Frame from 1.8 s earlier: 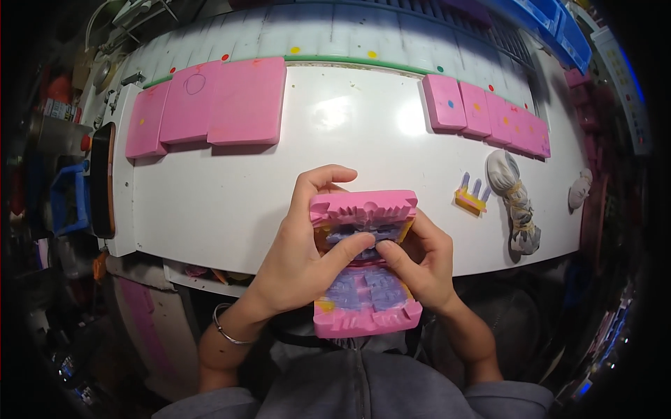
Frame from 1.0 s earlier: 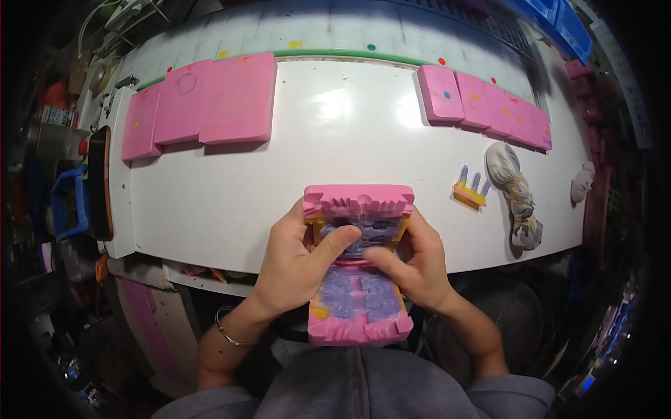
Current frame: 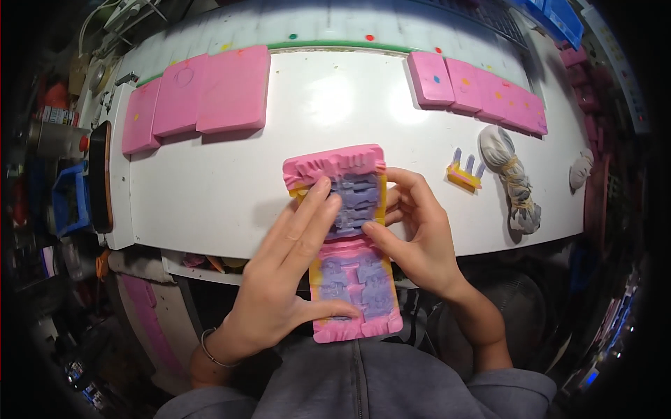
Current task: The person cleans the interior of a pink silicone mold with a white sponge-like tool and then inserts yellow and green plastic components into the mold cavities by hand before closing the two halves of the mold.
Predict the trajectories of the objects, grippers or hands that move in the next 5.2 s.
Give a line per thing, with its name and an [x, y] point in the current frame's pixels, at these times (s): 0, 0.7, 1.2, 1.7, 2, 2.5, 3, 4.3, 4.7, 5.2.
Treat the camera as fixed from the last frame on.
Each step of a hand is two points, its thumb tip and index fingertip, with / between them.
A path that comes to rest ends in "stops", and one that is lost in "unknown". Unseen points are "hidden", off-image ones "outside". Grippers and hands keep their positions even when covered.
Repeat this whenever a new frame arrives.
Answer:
pink silicone mold with purple interior: [346, 245] [361, 227] [357, 226] [351, 226] [352, 226] [351, 227] [351, 227] [356, 225] stops
yellow insert with purple prongs: [464, 173] [462, 179] [327, 210] [310, 202] [303, 208] [309, 199] [318, 197] [326, 190] stops
left hand: [350, 312]/[338, 196] [376, 292]/[332, 157] [374, 280]/[319, 146] [377, 279]/[291, 143] [377, 278]/[283, 146] [371, 263]/[276, 156] [319, 190]/[325, 166] [336, 176]/[344, 166] [353, 181]/[342, 150] [343, 195]/[336, 156]
right hand: [366, 225]/[377, 176] [470, 188]/[471, 170] [365, 223]/[334, 188] [345, 205]/[316, 185] [343, 214]/[311, 191] [338, 213]/[311, 184] [344, 204]/[347, 165] [390, 174]/[378, 153] [386, 166]/[380, 148] [386, 167]/[380, 150]

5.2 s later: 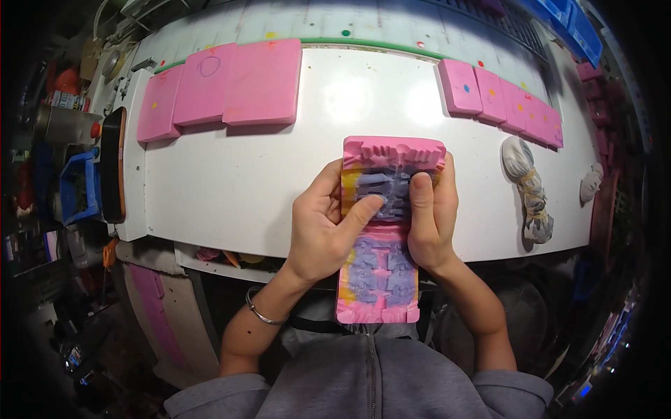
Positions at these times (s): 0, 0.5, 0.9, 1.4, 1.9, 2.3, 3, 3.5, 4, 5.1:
yellow insert with purple prongs: [360, 189] [359, 191] [357, 187] [356, 191] [354, 194] [353, 198] [350, 199] stops
left hand: [375, 197]/[369, 158] [391, 207]/[374, 163] [377, 200]/[375, 161] [369, 215]/[364, 172] [371, 215]/[368, 173] [369, 215]/[363, 165] [345, 189]/[353, 169] [354, 189]/[352, 174] [340, 224]/[344, 199] [342, 206]/[347, 187]
right hand: [419, 173]/[411, 155] [416, 175]/[407, 158] [417, 173]/[409, 158] [417, 175]/[405, 160] [416, 175]/[405, 160] [371, 214]/[399, 153] [361, 220]/[397, 134] [362, 219]/[401, 138] [362, 221]/[397, 134] [360, 219]/[396, 129]

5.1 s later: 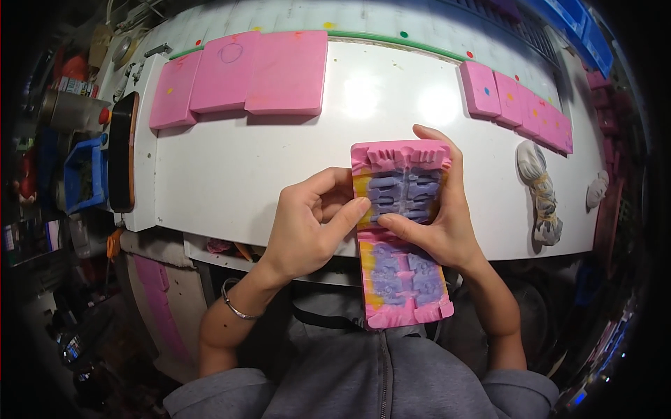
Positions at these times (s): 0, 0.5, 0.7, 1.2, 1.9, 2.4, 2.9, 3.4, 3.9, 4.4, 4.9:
pink silicone mold with purple interior: [402, 233] [400, 237] [401, 237] [399, 235] [398, 238] [398, 238] [398, 239] [397, 237] [396, 239] [397, 242] [408, 260]
left hand: [366, 200]/[371, 182] [364, 204]/[368, 193] [366, 208]/[367, 196] [371, 203]/[370, 176] [385, 189]/[383, 163] [404, 196]/[392, 168] [402, 199]/[385, 167] [401, 200]/[386, 170] [407, 200]/[390, 169] [408, 208]/[395, 177] [335, 285]/[403, 181]
right hand: [384, 214]/[423, 126] [386, 215]/[419, 132] [385, 215]/[421, 132] [384, 213]/[421, 130] [385, 216]/[420, 132] [388, 214]/[417, 133] [441, 188]/[433, 170] [434, 190]/[429, 178] [432, 213]/[431, 195] [415, 233]/[419, 189] [421, 286]/[451, 251]

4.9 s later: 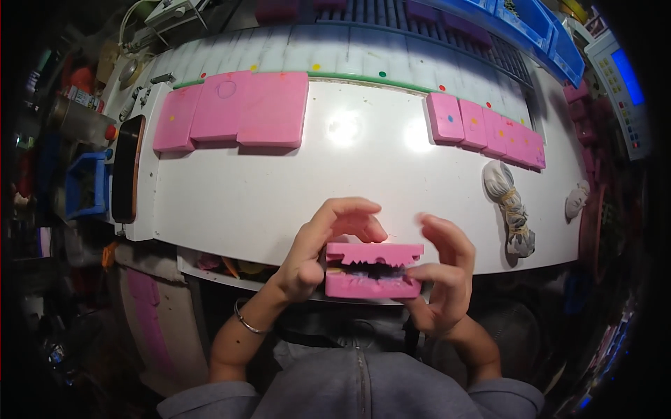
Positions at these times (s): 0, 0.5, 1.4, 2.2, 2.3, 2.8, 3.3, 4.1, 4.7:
pink silicone mold with purple interior: [373, 269] [378, 257] [371, 266] [185, 56] [174, 48] [198, 41] [193, 26] hidden hidden
pink silicone mold with yellow interior: [274, 109] [274, 109] [274, 109] [274, 109] [274, 109] [274, 109] [274, 109] [369, 211] [372, 205]
left hand: [302, 279]/[371, 203] [375, 283]/[367, 232] [363, 288]/[360, 244] [184, 55]/[195, 78] [186, 41]/[180, 65] [210, 38]/[179, 40] [215, 33]/[186, 33] [370, 264]/[399, 187] [365, 255]/[372, 153]
right hand: [389, 295]/[413, 262] [397, 272]/[415, 235] [394, 282]/[407, 248] [408, 171]/[397, 165] [394, 177]/[382, 173] [390, 191]/[378, 189] [382, 190]/[371, 190] [355, 248]/[392, 233] [383, 233]/[367, 218]

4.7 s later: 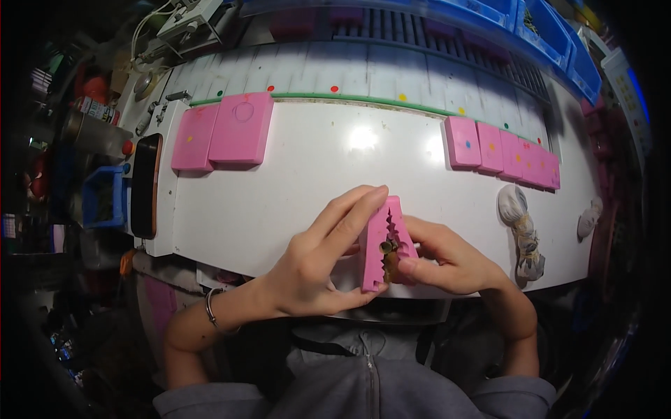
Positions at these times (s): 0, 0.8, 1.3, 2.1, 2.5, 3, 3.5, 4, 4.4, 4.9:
pink silicone mold with yellow interior: [386, 243] [380, 232] [395, 238] [393, 236] [384, 246] [387, 240] [363, 192] stops
green molded ring cluster: [389, 248] [374, 232] [399, 231] [392, 229] [372, 238] [386, 232] [444, 219] [398, 271] [402, 296] [404, 274]
yellow three-pronged insert with pink base: hidden hidden hidden hidden hidden hidden [396, 200] [421, 244] [434, 270] [455, 223]
left hand: [378, 282]/[388, 188] [366, 260]/[350, 195] [375, 239]/[370, 225] [370, 233]/[362, 215] [358, 224]/[354, 215] [355, 193]/[364, 199] [310, 157]/[329, 153] [413, 288]/[405, 283] [431, 308]/[425, 310] [426, 274]/[436, 271]
right hand: [396, 264]/[382, 247] [403, 254]/[396, 218] [391, 240]/[410, 218] [449, 295]/[450, 286] [397, 253]/[383, 203] [398, 239]/[396, 234] [466, 224]/[486, 196] [410, 214]/[425, 236] [445, 210]/[434, 260] [485, 158]/[470, 205]

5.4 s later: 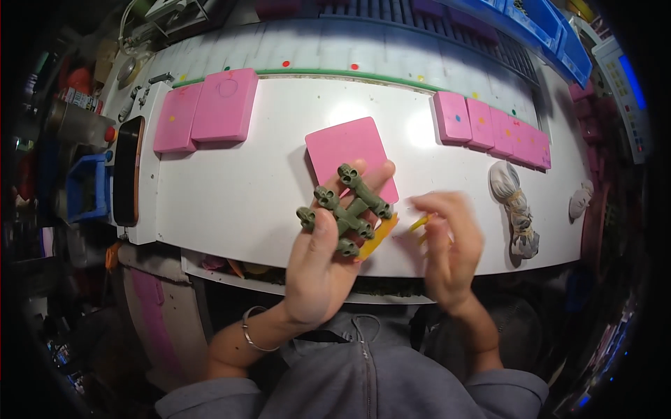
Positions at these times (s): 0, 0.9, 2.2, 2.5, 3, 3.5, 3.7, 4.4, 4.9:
pink silicone mold with yellow interior: [349, 159] [349, 159] [349, 159] [349, 159] [349, 159] [346, 171] [348, 169] [342, 174] [344, 176]
green molded ring cluster: [344, 211] [392, 269] [381, 288] [413, 265] [422, 255] [464, 267] [473, 270] hidden hidden
yellow three-pronged insert with pink base: [377, 238] hidden [497, 210] [452, 214] stops
left hand: [322, 202]/[355, 160] [420, 294]/[413, 291] [401, 297]/[409, 285] [417, 282]/[441, 268] [401, 246]/[388, 214] [357, 192]/[329, 117] [353, 175]/[336, 107] [309, 180]/[312, 149] [325, 211]/[310, 134]
right hand: [418, 219]/[419, 202] [409, 235]/[415, 245] [530, 172]/[510, 199] [475, 195]/[464, 192] [456, 250]/[451, 230] [489, 272]/[492, 250] [498, 275]/[502, 255] [615, 253]/[615, 252] [611, 282]/[612, 277]

